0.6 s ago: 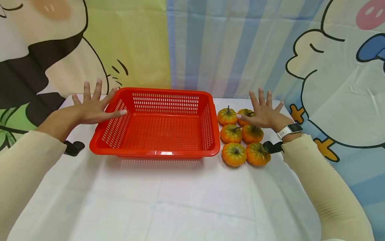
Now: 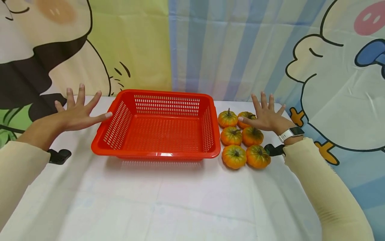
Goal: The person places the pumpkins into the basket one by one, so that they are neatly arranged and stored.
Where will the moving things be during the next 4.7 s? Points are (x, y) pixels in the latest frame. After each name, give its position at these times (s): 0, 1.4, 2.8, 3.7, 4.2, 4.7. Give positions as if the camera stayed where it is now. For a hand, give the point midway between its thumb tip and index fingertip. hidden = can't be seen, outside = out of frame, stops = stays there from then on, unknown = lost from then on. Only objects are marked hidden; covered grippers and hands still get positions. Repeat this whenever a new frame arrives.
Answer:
left hand: (101, 103) (101, 119) (108, 125) (109, 133) stops
right hand: (245, 106) (248, 108) (240, 138) (234, 148) (230, 153) (228, 155)

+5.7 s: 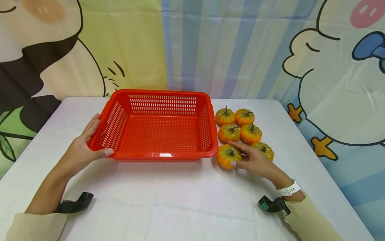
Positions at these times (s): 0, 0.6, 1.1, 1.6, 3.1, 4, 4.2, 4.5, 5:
small orange pumpkin: (229, 157) (232, 145) (231, 138) (230, 132) (197, 113) (179, 99) (174, 96) (170, 94) (164, 103)
right hand: (229, 153) (233, 143) (232, 136) (232, 128) (197, 109) (178, 94) (172, 91) (168, 89) (160, 99)

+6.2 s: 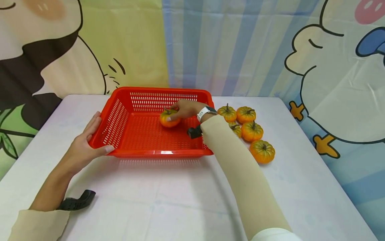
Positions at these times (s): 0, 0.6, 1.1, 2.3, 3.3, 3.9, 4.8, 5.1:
small orange pumpkin: (170, 118) (166, 122) (166, 120) (157, 121) (147, 124) (138, 131) (129, 142) (129, 142)
right hand: (166, 115) (169, 116) (169, 114) (160, 114) (151, 114) (143, 120) (138, 134) (140, 133)

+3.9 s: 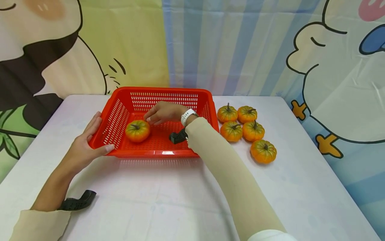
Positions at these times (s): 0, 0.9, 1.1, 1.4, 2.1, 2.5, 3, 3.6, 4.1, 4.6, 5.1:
small orange pumpkin: (138, 131) (129, 142) stops
right hand: (143, 120) (139, 134) (140, 133) (141, 125) (154, 113) (155, 109) (158, 105) (163, 105) (168, 102) (180, 108) (197, 110)

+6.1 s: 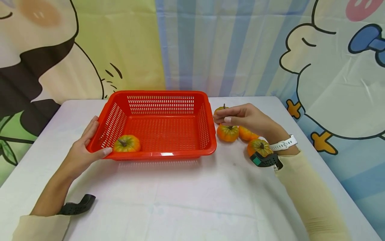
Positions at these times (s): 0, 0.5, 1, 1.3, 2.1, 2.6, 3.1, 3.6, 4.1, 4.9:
right hand: (219, 118) (235, 126) (258, 128) (269, 131) (277, 138) (273, 142) (269, 145) (265, 143) (264, 146) (261, 146)

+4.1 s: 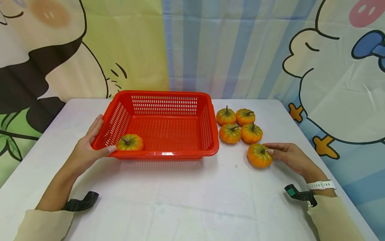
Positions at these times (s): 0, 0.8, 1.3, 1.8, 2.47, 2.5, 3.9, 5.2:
small orange pumpkin: (260, 155) (257, 156) (253, 152) (249, 149) (245, 139) (244, 139) (226, 126) (194, 121)
right hand: (266, 148) (262, 148) (259, 146) (256, 142) (252, 132) (252, 132) (232, 117) (200, 113)

